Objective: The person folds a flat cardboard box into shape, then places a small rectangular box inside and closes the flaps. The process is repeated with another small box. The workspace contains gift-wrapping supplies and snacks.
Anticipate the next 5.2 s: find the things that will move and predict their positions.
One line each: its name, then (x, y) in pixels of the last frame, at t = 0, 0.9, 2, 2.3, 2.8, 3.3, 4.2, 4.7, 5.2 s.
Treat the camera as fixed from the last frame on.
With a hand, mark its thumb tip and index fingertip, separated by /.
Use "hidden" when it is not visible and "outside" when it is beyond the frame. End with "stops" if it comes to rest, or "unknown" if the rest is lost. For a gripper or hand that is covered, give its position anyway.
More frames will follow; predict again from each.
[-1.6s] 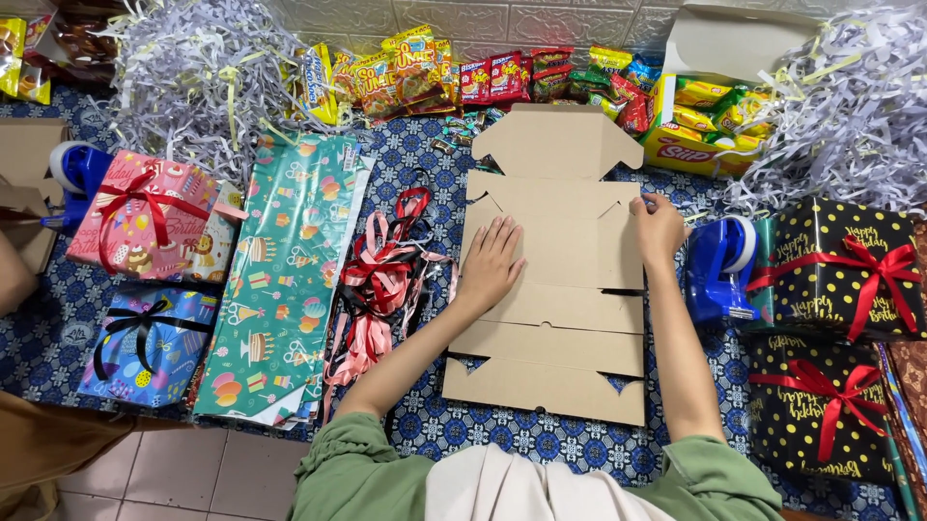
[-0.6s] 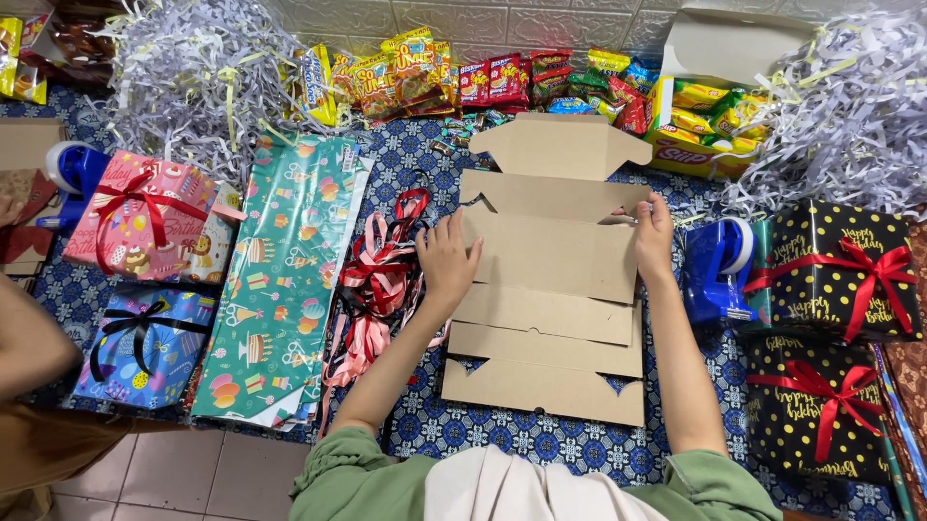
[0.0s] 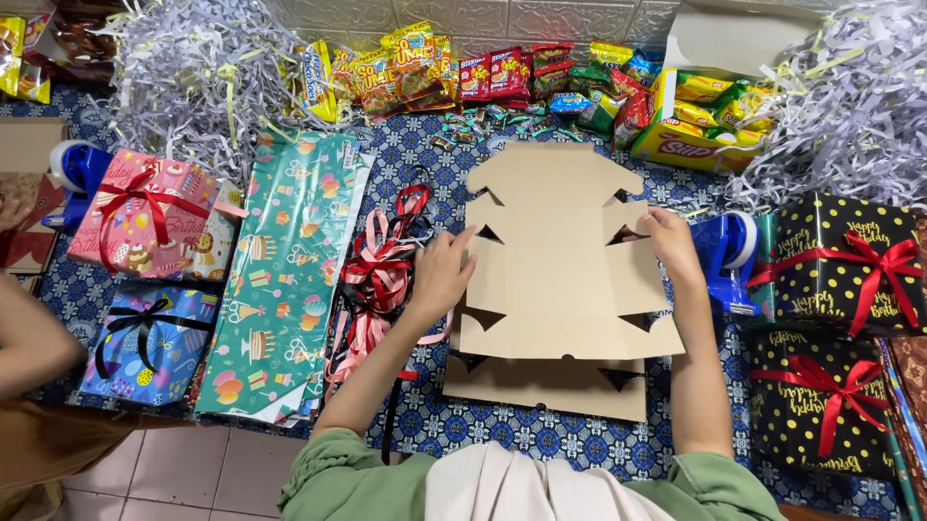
left hand: (474, 259)/(475, 231) (555, 263)/(570, 235) (485, 244)/(468, 211) (486, 251)/(468, 222) (517, 257)/(515, 233) (506, 258)/(496, 239) (528, 259)/(522, 227) (514, 263)/(516, 235) (529, 229)/(514, 203)
right hand: (647, 215)/(640, 209) (561, 248)/(575, 230) (568, 259)/(595, 236) (568, 262)/(596, 237) (570, 261)/(596, 237) (569, 262)/(594, 237) (567, 269)/(549, 239) (533, 242)/(532, 216) (533, 245)/(535, 216)

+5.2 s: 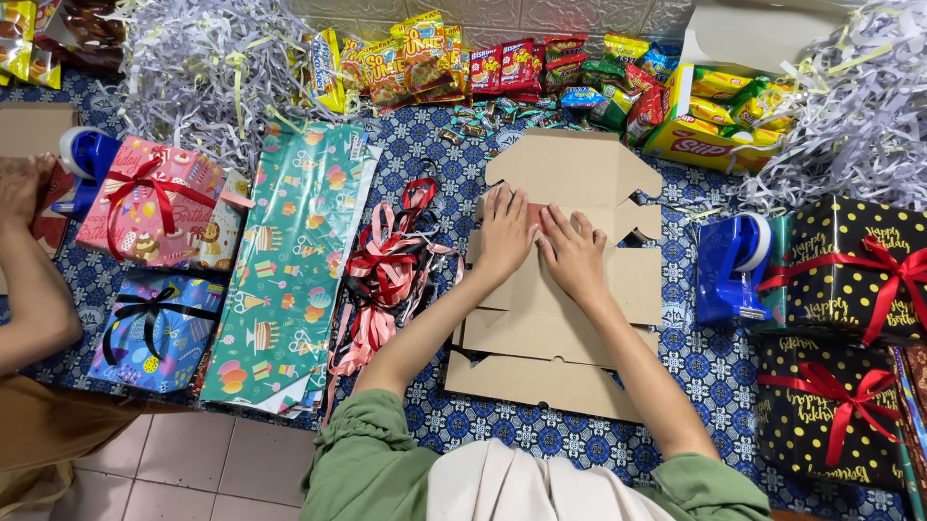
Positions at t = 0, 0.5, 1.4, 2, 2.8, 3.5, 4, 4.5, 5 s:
flat cardboard box blank with red printed side: (566, 247) (564, 249) (567, 249) (560, 267) (546, 245) (564, 298) (563, 290) (556, 292) (555, 289)
left hand: (538, 224)/(524, 197) (536, 260)/(517, 227) (519, 214)/(507, 213) (491, 237)/(492, 251) (466, 207)/(465, 212) (536, 251)/(538, 237) (560, 294)/(557, 249) (565, 277)/(567, 238) (576, 275)/(588, 238)
right hand: (542, 240)/(544, 211) (546, 242)/(541, 214) (652, 226)/(671, 212) (661, 241)/(669, 223) (639, 256)/(623, 234) (661, 262)/(666, 262) (644, 229)/(648, 244) (610, 254)/(597, 232) (585, 246)/(601, 224)

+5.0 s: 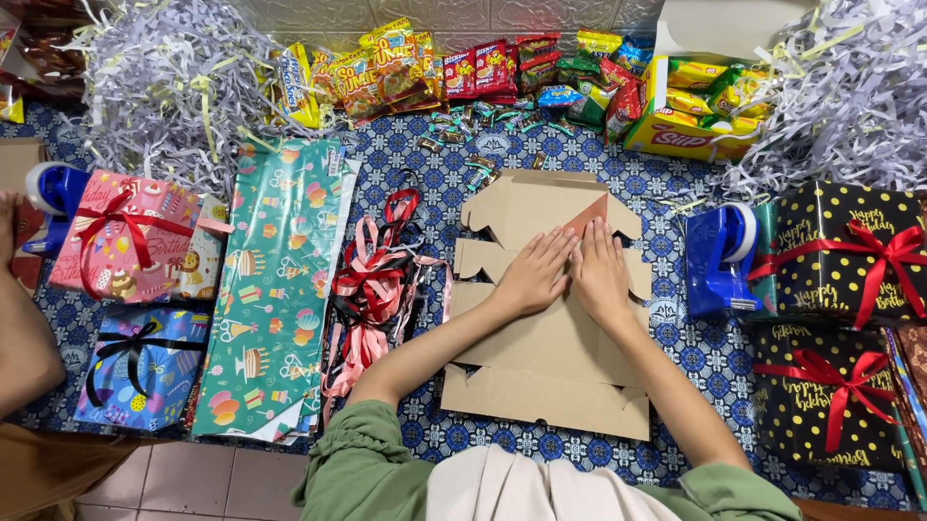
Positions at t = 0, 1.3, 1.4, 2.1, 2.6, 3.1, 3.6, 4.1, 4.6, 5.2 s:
left hand: (568, 279)/(577, 240) (564, 285)/(565, 226) (552, 276)/(546, 213) (542, 249)/(541, 212) (508, 244)/(468, 213) (499, 216)/(481, 202) (522, 255)/(522, 234) (511, 280)/(507, 249) (511, 280)/(507, 249) (508, 281)/(499, 247)
right hand: (574, 248)/(589, 224) (569, 223)/(572, 194) (556, 239)/(559, 208) (542, 266)/(534, 254) (560, 249)/(584, 218) (561, 248)/(583, 216) (531, 259)/(532, 221) (514, 261)/(505, 243) (506, 201)/(504, 188) (510, 258)/(502, 234)

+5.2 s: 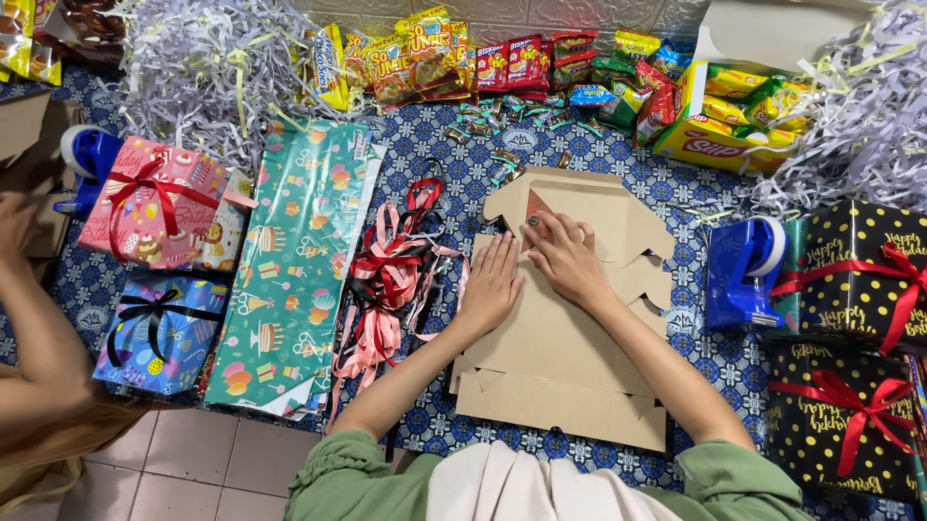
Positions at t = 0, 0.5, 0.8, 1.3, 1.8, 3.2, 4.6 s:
left hand: (524, 277)/(518, 242) (522, 279)/(530, 256) (520, 280)/(530, 256) (523, 248)/(545, 243) (549, 212)/(556, 184) (542, 219)/(538, 191) (549, 225)/(535, 192)
right hand: (529, 255)/(523, 230) (535, 239)/(524, 237) (544, 196)/(533, 191) (531, 240)/(531, 243) (597, 211)/(599, 186) (600, 222)/(625, 199) (615, 226)/(642, 203)

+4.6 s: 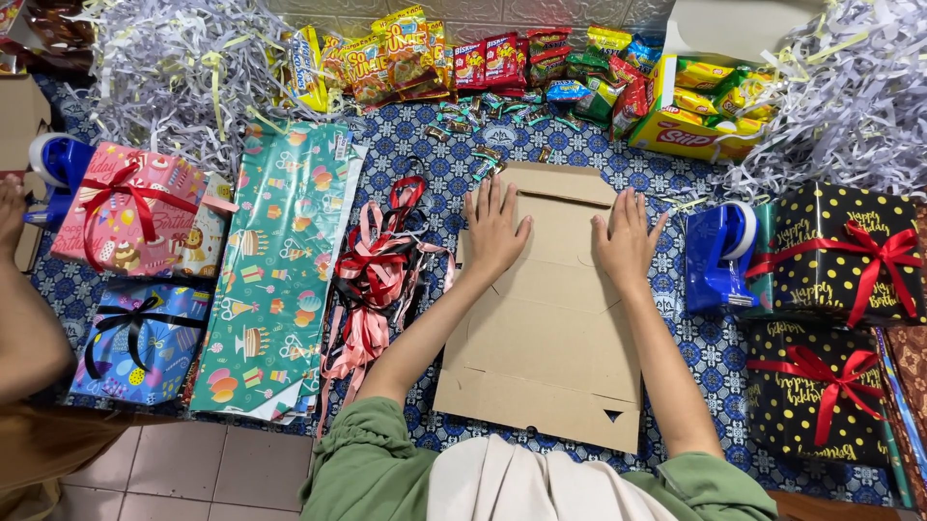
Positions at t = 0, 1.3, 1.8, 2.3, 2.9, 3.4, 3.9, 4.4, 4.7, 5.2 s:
flat cardboard box blank with red printed side: (545, 301) (543, 295) (546, 256) (541, 244) (549, 243) (547, 250) stops
left hand: (530, 218)/(514, 187) (527, 314)/(550, 302) (538, 288)/(551, 264) (536, 276)/(546, 248) (531, 278)/(520, 280) (511, 292)/(501, 301) (493, 358)/(481, 353) (543, 280)/(547, 247) (553, 277)/(549, 239) (548, 277)/(540, 239)
right hand: (594, 217)/(619, 193) (614, 200)/(612, 202) (599, 141)/(606, 143) (582, 193)/(591, 198) (545, 339)/(542, 325) (525, 261)/(538, 234) (524, 277)/(537, 238) (544, 277)/(540, 245) (546, 269)/(545, 238) (551, 264)/(549, 235)

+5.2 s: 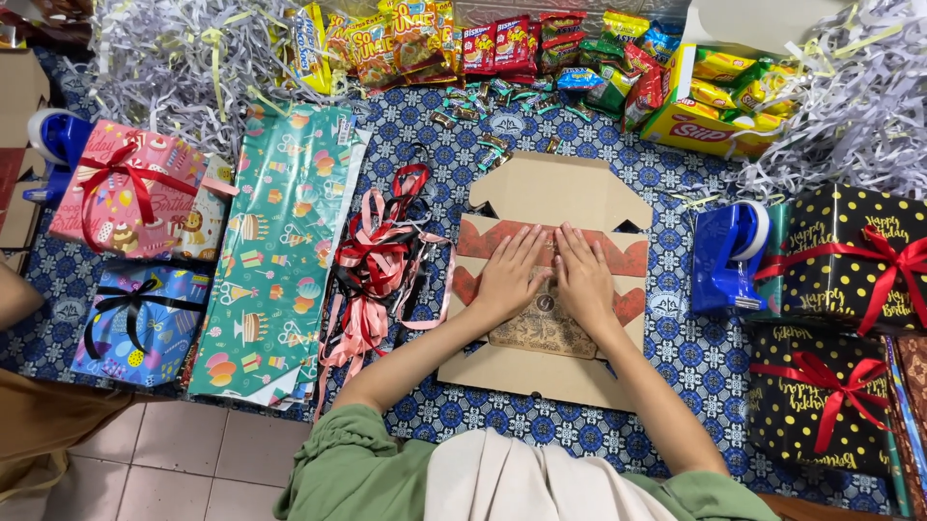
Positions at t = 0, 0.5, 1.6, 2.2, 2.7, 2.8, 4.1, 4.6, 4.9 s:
left hand: (553, 273)/(546, 234) (552, 268)/(538, 227) (508, 265)/(507, 226) (512, 263)/(506, 224) (574, 267)/(559, 228) (589, 271)/(591, 237) (509, 273)/(508, 231) (487, 351)/(507, 281) (483, 343)/(508, 298)
right hand: (557, 260)/(556, 230) (588, 264)/(591, 234) (496, 252)/(508, 221) (597, 254)/(599, 230) (595, 262)/(599, 233) (596, 261)/(599, 232) (572, 257)/(575, 235) (577, 374)/(610, 296) (579, 365)/(607, 297)

